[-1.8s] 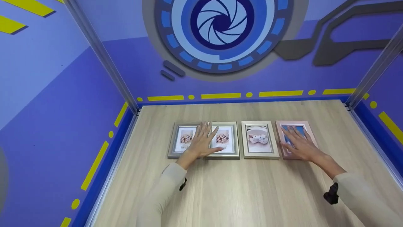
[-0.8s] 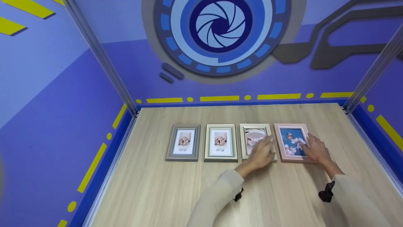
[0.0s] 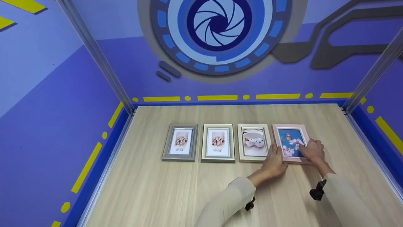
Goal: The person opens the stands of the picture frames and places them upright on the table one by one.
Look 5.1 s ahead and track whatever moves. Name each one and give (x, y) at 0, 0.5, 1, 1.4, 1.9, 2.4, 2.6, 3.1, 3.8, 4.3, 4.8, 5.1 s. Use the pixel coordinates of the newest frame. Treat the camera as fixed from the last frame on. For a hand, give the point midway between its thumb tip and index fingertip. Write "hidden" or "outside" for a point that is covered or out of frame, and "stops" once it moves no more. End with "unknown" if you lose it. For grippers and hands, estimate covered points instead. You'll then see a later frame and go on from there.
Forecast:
pink picture frame with bird and blossom picture: (293, 143) (293, 143) (292, 143) (292, 143) (294, 145) (298, 143) (298, 142) (285, 138) (257, 140) (244, 143) (239, 142) (238, 141)
left hand: (284, 156) (287, 155) (290, 156) (290, 154) (288, 153) (287, 149) (284, 148) (274, 146) (245, 151) (231, 152) (227, 150) (228, 147)
right hand: (307, 146) (308, 146) (309, 147) (310, 147) (310, 147) (317, 145) (317, 143) (304, 136) (273, 137) (258, 141) (252, 144) (248, 145)

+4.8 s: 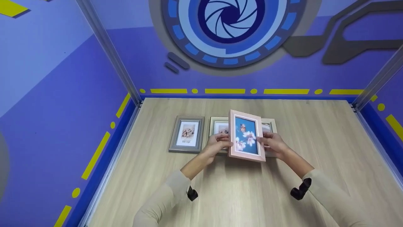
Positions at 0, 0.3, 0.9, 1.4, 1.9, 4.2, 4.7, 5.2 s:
pink picture frame with bird and blossom picture: (246, 136) (246, 135) (251, 133) (255, 131) (256, 132) (265, 135) (264, 134) (279, 132)
left hand: (234, 143) (236, 140) (246, 140) (253, 142) (252, 145) (259, 146) (259, 141) (266, 140)

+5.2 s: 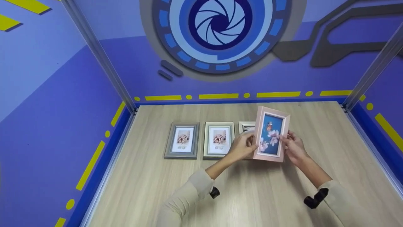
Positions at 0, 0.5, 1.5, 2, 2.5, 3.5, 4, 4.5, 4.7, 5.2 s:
pink picture frame with bird and blossom picture: (271, 134) (281, 131) (303, 129) (304, 132) stops
left hand: (259, 143) (264, 139) (283, 138) (287, 140) (285, 143) (247, 142) (248, 149) (250, 149) (252, 149) (253, 146)
right hand: (282, 134) (296, 131) (322, 131) (325, 135) (325, 135) (292, 137) (263, 137) stops

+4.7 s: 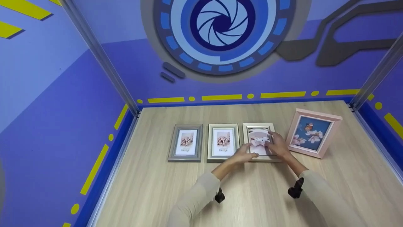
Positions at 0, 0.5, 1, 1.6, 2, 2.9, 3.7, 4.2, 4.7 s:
left hand: (257, 151) (258, 148) (255, 145) (245, 143) (245, 144) (245, 145) (246, 142) (250, 139) (258, 142)
right hand: (269, 139) (270, 138) (270, 136) (272, 134) (278, 131) (275, 130) (275, 132) (271, 133) (272, 135)

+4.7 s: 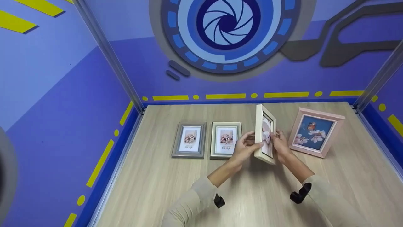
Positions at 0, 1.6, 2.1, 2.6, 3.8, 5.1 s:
cream picture frame with plush toy picture: (266, 134) (271, 135) (273, 136) (276, 136) (267, 137) (264, 132)
left hand: (261, 140) (269, 152) (265, 151) (254, 146) (255, 138) (249, 133)
right hand: (274, 133) (269, 138) (270, 139) (273, 139) (274, 138) (284, 133)

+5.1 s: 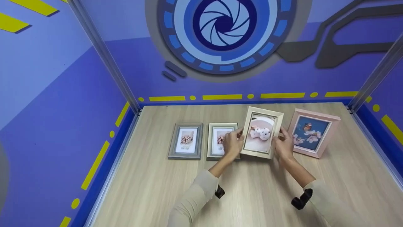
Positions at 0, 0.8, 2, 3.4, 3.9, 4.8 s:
left hand: (245, 133) (249, 132) (250, 136) (217, 146) stops
right hand: (280, 133) (281, 130) (281, 133) (236, 148) (235, 144) (237, 142)

